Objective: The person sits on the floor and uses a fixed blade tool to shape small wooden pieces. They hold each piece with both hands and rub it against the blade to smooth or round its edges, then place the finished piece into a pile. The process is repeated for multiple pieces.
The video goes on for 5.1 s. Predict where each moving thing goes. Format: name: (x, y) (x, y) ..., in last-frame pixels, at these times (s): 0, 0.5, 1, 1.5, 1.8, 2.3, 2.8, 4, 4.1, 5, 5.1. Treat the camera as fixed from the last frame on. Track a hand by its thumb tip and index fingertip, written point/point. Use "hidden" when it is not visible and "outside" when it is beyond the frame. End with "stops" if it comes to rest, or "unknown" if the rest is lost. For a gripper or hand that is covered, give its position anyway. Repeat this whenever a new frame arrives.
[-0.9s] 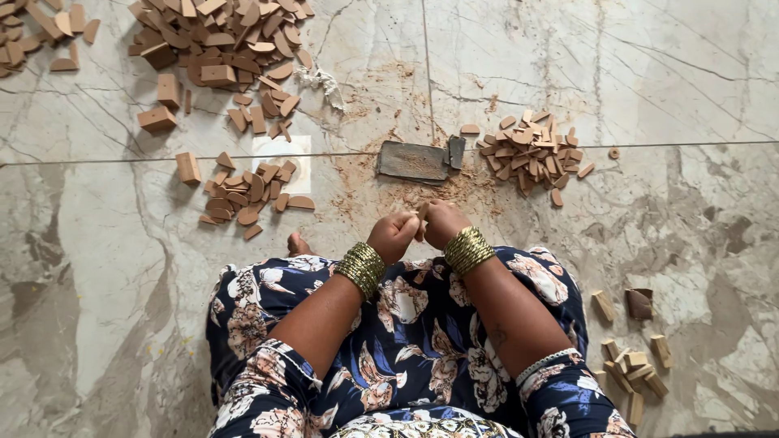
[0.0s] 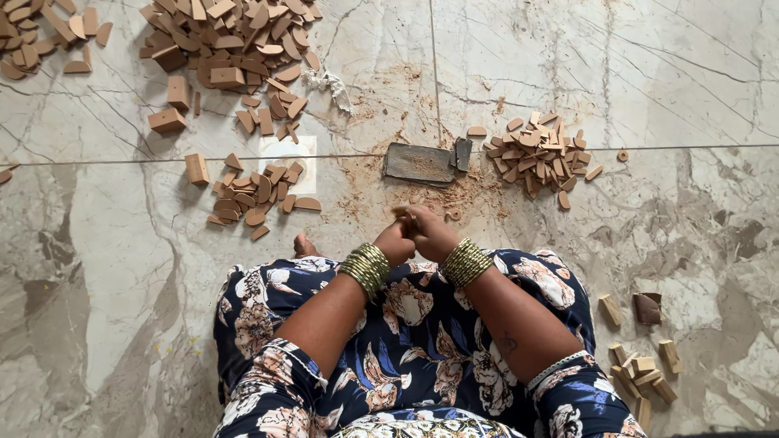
small flat wooden piece: (405, 221) (397, 221) (388, 221) (408, 224) (411, 220) (408, 225) hidden hidden hidden (403, 213) (393, 212)
small yellowish sandpaper scrap: (400, 212) (405, 211) (409, 210) (411, 212) (417, 205) (412, 198) hidden hidden hidden hidden hidden
left hand: (413, 244)/(417, 228) (405, 212)/(429, 219) (372, 198)/(394, 216) (410, 223)/(413, 242) (406, 215)/(410, 232) (406, 218)/(403, 230) (395, 211)/(400, 223) (408, 231)/(401, 232) (408, 230)/(402, 232) (393, 216)/(386, 230) (385, 214)/(379, 227)
right hand: (411, 235)/(392, 209) (398, 231)/(392, 198) (420, 222)/(409, 196) (410, 225)/(409, 202) (423, 214)/(415, 187) (417, 195)/(412, 190) (407, 211)/(399, 197) (405, 227)/(386, 204) (412, 221)/(391, 203) (427, 207)/(413, 187) (417, 200)/(404, 177)

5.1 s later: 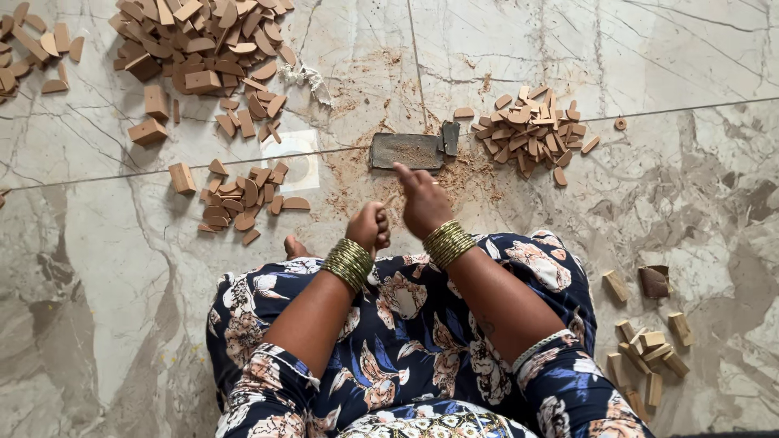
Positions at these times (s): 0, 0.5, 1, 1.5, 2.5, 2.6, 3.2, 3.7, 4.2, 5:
small rounded wooden piece: hidden hidden hidden hidden (465, 178) (456, 184) hidden hidden (414, 202) hidden
left hand: (381, 205)/(376, 219) (380, 206)/(377, 221) (378, 195)/(394, 210) (419, 185)/(406, 186) (434, 153)/(454, 159) (430, 158)/(465, 170) (411, 189)/(434, 191) (429, 215)/(428, 214) (417, 210)/(417, 207) (418, 205)/(420, 205)
right hand: (412, 188)/(397, 165) (405, 195)/(396, 174) (488, 142)/(495, 122) (413, 205)/(409, 191) (474, 187)/(478, 170) (453, 192)/(453, 172) (401, 196)/(399, 190) (404, 181)/(406, 179) (415, 178)/(412, 178) (404, 184)/(402, 182)

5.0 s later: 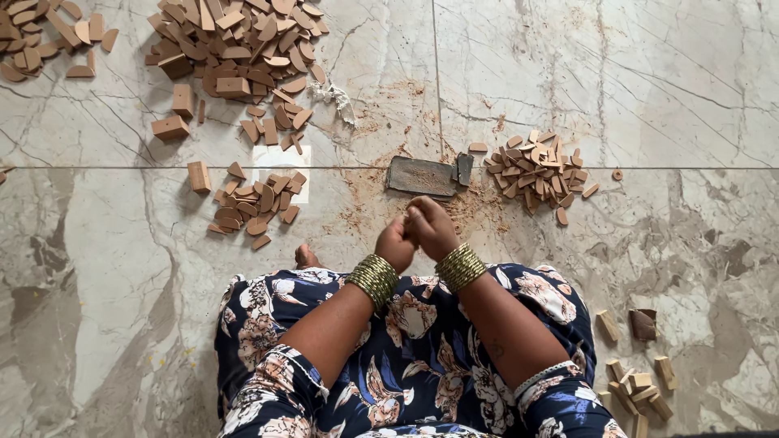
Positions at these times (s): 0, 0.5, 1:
left hand: (419, 230)/(420, 230) (396, 224)/(408, 225) (402, 224)/(405, 236)

